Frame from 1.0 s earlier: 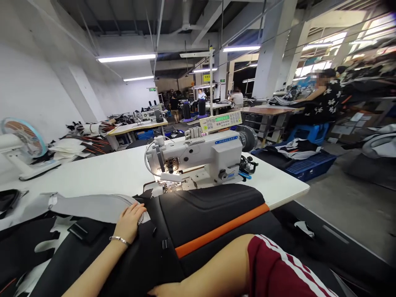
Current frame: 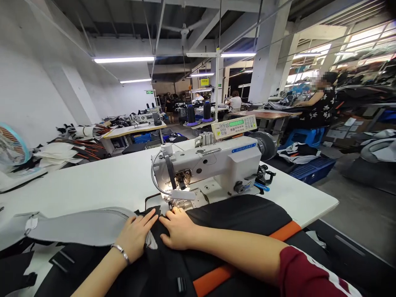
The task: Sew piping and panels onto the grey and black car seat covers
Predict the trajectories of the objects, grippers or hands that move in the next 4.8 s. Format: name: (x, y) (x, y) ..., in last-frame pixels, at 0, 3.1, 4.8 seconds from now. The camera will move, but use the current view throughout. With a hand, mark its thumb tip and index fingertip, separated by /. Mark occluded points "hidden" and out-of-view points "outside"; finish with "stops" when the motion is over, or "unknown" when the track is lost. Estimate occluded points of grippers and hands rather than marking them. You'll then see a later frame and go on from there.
black and grey car seat cover with orange stripe: (183, 260) (198, 239) (193, 252)
left hand: (140, 240)/(157, 219) (129, 217)/(138, 205) (152, 228)/(156, 219)
right hand: (159, 239)/(161, 221) (135, 281)/(132, 246) unknown

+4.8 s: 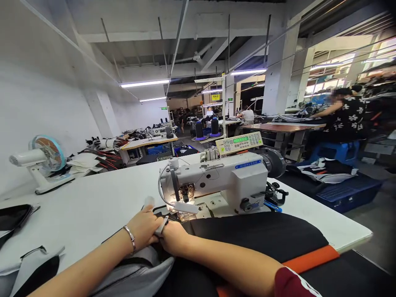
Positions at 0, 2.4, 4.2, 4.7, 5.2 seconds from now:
black and grey car seat cover with orange stripe: (195, 268) outside (204, 279) (205, 280) (203, 274)
left hand: (157, 237)/(161, 229) (171, 214)/(167, 218) unknown

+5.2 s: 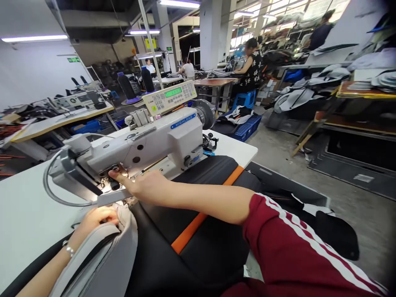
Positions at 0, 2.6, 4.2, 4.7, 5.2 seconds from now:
black and grey car seat cover with orange stripe: (158, 239) (161, 244) (163, 246) (161, 243) (165, 246)
left hand: (118, 218)/(113, 224) (143, 212)/(142, 217) (117, 206)/(116, 217) (119, 204)/(115, 218) (118, 204)/(117, 214)

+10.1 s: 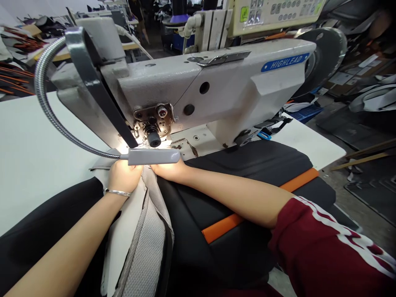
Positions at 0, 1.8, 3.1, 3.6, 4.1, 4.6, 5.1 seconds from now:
left hand: (141, 162)/(137, 170) (142, 163)/(137, 170) (141, 163)/(139, 169) (141, 162)/(138, 171) (142, 162)/(138, 171) (140, 161)/(138, 157) (144, 177)/(145, 178)

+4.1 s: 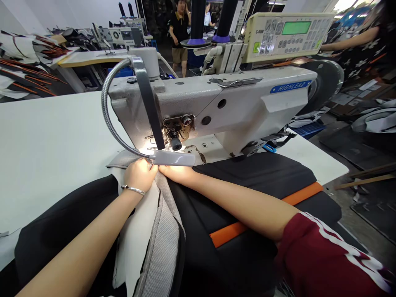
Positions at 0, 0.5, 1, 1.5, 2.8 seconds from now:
black and grey car seat cover with orange stripe: (196, 228) (195, 227) (192, 225) (191, 225) (183, 238)
left hand: (155, 164)/(150, 172) (154, 163)/(152, 159) (157, 178)/(157, 179) (156, 178)/(160, 171) (141, 183)/(151, 180)

